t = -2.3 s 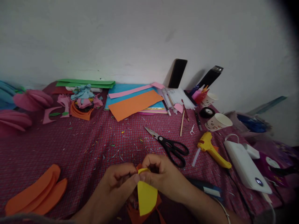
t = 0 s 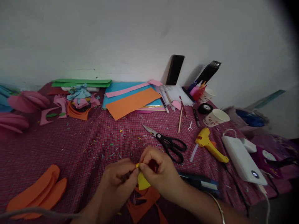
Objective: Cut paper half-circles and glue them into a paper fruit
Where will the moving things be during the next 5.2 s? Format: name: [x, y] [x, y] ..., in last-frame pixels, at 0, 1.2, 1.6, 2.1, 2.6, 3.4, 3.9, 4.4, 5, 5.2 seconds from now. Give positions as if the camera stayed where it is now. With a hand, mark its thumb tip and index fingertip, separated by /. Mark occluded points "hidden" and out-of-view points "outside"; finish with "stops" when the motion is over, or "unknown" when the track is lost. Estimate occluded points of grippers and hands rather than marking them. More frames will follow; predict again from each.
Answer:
yellow paper half-circle template: [143, 179] [131, 152] [135, 151] [138, 153] [134, 152] [130, 156] [126, 158] [101, 149] hidden hidden
folded orange paper piece: hidden [134, 141] [137, 142] [141, 145] [136, 144] [133, 145] [129, 149] [101, 140] hidden hidden
black-handled scissors: [165, 141] [165, 141] [165, 141] [165, 141] [165, 141] [165, 141] [165, 141] [165, 142] [170, 171] [172, 189]
left hand: [139, 169]/[132, 189] [125, 153]/[129, 160] [127, 155]/[130, 166] [130, 159]/[131, 164] [128, 155]/[126, 163] [139, 163]/[138, 166] [132, 160]/[130, 158] [108, 152]/[103, 148] unknown
right hand: [142, 165]/[146, 172] [145, 154]/[134, 160] [137, 160]/[136, 163] [136, 160]/[136, 157] [141, 153]/[141, 159] [136, 160]/[142, 167] [132, 164]/[136, 173] [175, 151]/[168, 142] unknown

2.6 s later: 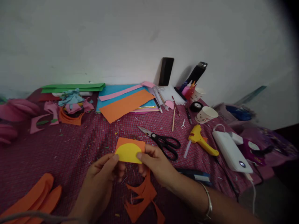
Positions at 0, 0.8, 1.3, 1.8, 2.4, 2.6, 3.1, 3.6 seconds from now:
yellow paper half-circle template: [128, 152] [125, 156] [122, 159] [95, 152] hidden hidden outside outside
folded orange paper piece: [130, 145] [128, 146] [124, 150] [95, 143] hidden hidden outside [85, 223]
black-handled scissors: [159, 141] [159, 141] [159, 141] [160, 141] [164, 167] [166, 184] outside outside
left hand: [123, 156]/[122, 164] [134, 163]/[133, 166] [128, 160]/[126, 159] [102, 154]/[97, 151] unknown
right hand: [135, 153]/[137, 159] [131, 160]/[137, 167] [128, 164]/[132, 173] [169, 149]/[163, 141] unknown

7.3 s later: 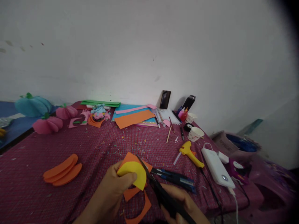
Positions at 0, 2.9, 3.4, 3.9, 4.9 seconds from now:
yellow paper half-circle template: [134, 172] [140, 190] [142, 192] [143, 195] [142, 204]
folded orange paper piece: [135, 161] [143, 176] [145, 178] [145, 178] [143, 185]
black-handled scissors: [160, 192] hidden hidden [169, 200] [176, 202]
left hand: [138, 176]/[138, 173] [133, 197]/[143, 191] [136, 198]/[143, 194] [136, 200]/[145, 192] [132, 213]/[139, 210]

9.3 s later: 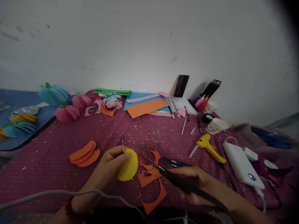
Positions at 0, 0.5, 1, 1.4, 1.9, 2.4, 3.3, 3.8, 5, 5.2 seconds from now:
yellow paper half-circle template: [129, 166] [133, 172] [134, 175] [135, 174] [136, 163] [136, 158] [130, 173] [127, 137] [126, 130] [126, 130]
folded orange paper piece: [138, 156] hidden hidden hidden hidden hidden [119, 170] [69, 148] hidden hidden
black-handled scissors: [174, 179] [170, 180] [173, 181] [173, 180] [168, 152] [159, 134] stops
stack of orange paper half-circles: [85, 154] [85, 154] [85, 154] [85, 154] [85, 154] [85, 154] [85, 154] [85, 154] [93, 154] [91, 151]
left hand: [133, 154]/[131, 160] [138, 162]/[136, 167] [142, 163]/[139, 168] [141, 163]/[139, 167] [134, 157]/[137, 160] [134, 154]/[136, 152] [127, 173]/[122, 178] [70, 148]/[67, 137] [82, 165]/[102, 150] [87, 166]/[104, 148]
right hand: [186, 204]/[165, 174] [177, 202]/[159, 177] [179, 203]/[162, 177] [179, 198]/[163, 177] [170, 158]/[159, 144] [142, 160]/[145, 159] [127, 157]/[126, 167] [120, 134]/[123, 134] [118, 170]/[104, 166] [127, 183]/[113, 178]

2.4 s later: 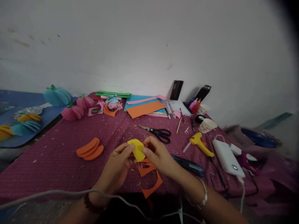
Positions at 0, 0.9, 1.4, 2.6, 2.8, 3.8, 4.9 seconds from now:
yellow paper half-circle template: [137, 149] [131, 162] [127, 133] [127, 129] stops
folded orange paper piece: hidden [123, 159] [79, 142] hidden hidden hidden hidden
stack of orange paper half-circles: [90, 149] [90, 149] [90, 149] [99, 149] [96, 146] [106, 133] [101, 135]
left hand: [136, 145]/[137, 144] [129, 162]/[126, 165] [80, 141]/[77, 132] [88, 159]/[106, 145] [93, 159]/[108, 144] [108, 135]/[111, 138] [100, 139]/[99, 143]
right hand: [143, 149]/[145, 150] [130, 148]/[129, 157] [123, 131]/[125, 131] [121, 161]/[109, 157] [129, 171]/[118, 166] [109, 124]/[110, 120] [107, 126]/[102, 127]

